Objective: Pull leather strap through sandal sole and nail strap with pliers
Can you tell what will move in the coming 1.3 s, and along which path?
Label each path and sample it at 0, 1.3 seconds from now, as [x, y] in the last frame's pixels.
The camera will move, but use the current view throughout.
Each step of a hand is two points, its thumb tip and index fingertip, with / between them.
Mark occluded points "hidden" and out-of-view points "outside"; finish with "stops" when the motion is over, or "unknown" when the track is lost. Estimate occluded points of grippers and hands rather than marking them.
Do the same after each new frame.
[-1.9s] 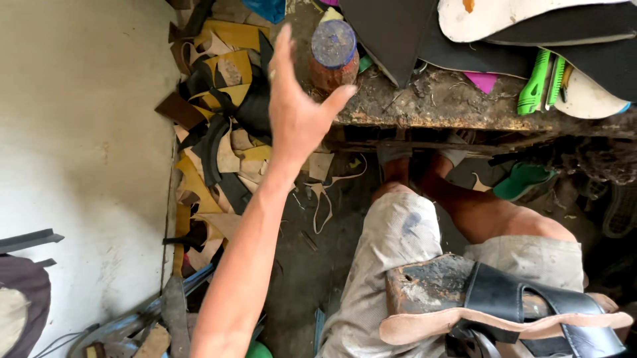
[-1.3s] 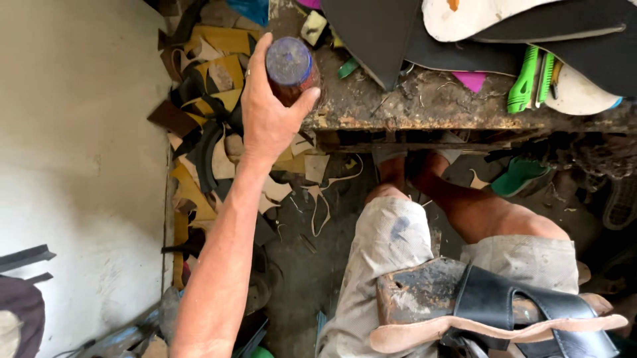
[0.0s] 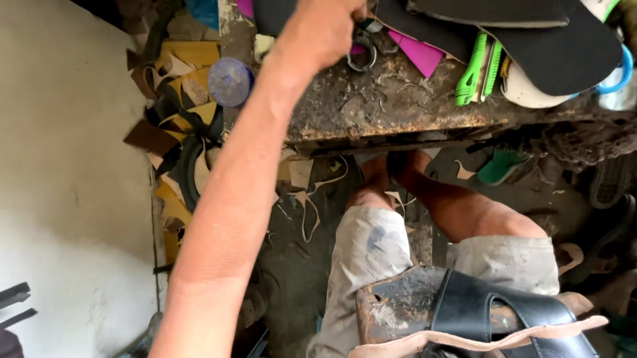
pointed black sheet: [281, 14] outside
left hand: [341, 24]/[372, 13] [296, 49]/[296, 54]

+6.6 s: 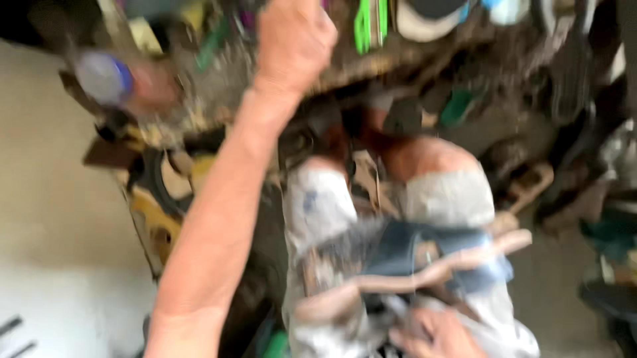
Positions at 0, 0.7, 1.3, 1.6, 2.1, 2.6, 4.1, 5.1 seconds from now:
black-strapped sandal on a shoe last: [410, 266] [404, 240] [408, 225] [401, 218] [403, 217] [403, 219] [401, 220] [408, 219]
metal lasting pliers: [403, 316] [404, 312] [406, 300] [404, 285] [403, 282] [400, 286] stops
left hand: [315, 16]/[311, 13] [345, 323]/[341, 318] [343, 303]/[345, 300] [317, 309]/[319, 306] [315, 326]/[296, 297] [357, 334]/[315, 296] [359, 329]/[344, 319] [317, 305]/[312, 299]
right hand: [391, 333]/[430, 339] [388, 341]/outside [388, 329]/[406, 348] [385, 320]/[400, 337] [386, 317]/[401, 331] [386, 319]/[403, 340] stops

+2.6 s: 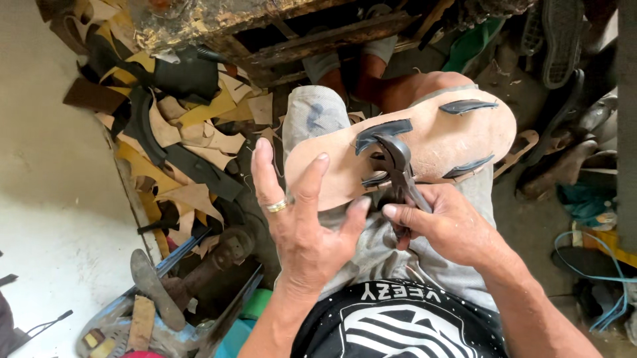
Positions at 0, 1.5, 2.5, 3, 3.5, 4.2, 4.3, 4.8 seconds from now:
black-strapped sandal on a shoe last: [401, 149] [398, 152] [406, 148] [407, 148] [410, 149] stops
metal lasting pliers: [402, 179] [399, 182] [401, 181] [403, 181] [408, 187] [413, 210] [426, 213] [430, 217]
small nail: hidden hidden [330, 169] [326, 168] [333, 174] [339, 180] stops
left hand: [364, 196]/[325, 157] [364, 203]/[348, 196] [326, 168]/[323, 156] [313, 163]/[312, 148] [323, 173]/[317, 155] [326, 183]/[322, 160] stops
right hand: [386, 209]/[401, 230] [384, 213]/[400, 225] [385, 213]/[401, 228] [384, 215]/[398, 229] [394, 217]/[402, 239] [400, 255]/[405, 265] [403, 256]/[403, 260] [395, 252]/[406, 264]

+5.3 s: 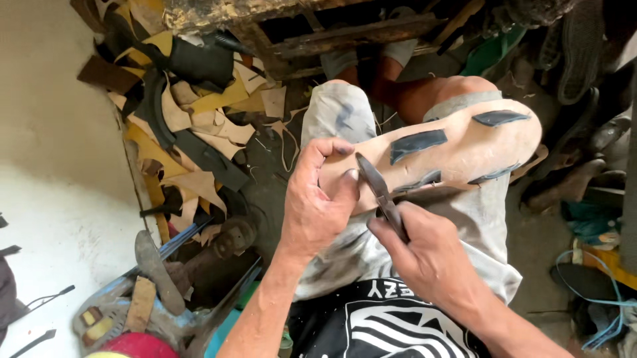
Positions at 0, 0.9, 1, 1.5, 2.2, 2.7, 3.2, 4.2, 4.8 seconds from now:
metal lasting pliers: [383, 197] [429, 209] [416, 206] [388, 190] [466, 185] [467, 192] [464, 193] [463, 195] [446, 216]
left hand: [347, 175]/[347, 153] [346, 172]/[344, 151] [346, 172]/[345, 150] [349, 166]/[348, 150] [359, 170]/[360, 162] [353, 173]/[360, 161] [365, 174]/[359, 175] [343, 147]/[342, 128] [377, 149]/[383, 140]
right hand: [383, 229]/[410, 251] [406, 238]/[414, 251] [396, 235]/[403, 245] [385, 223]/[412, 243] [461, 224]/[470, 248] [460, 222]/[471, 256] [457, 223]/[469, 253] [455, 224]/[467, 254] [440, 251]/[432, 261]

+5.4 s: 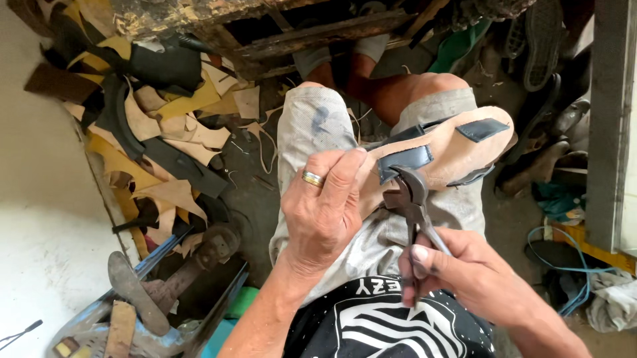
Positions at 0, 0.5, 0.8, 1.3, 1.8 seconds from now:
metal lasting pliers: [416, 214] [418, 181] [415, 184] [409, 195] [414, 216]
left hand: [364, 163]/[361, 150] [340, 127]/[350, 117] [337, 125]/[349, 119] [342, 140]/[352, 132] [346, 154]/[355, 144]
right hand: [415, 251]/[416, 273] [409, 216]/[417, 239] [401, 214]/[412, 238] [398, 219]/[415, 245] [403, 236]/[412, 262]

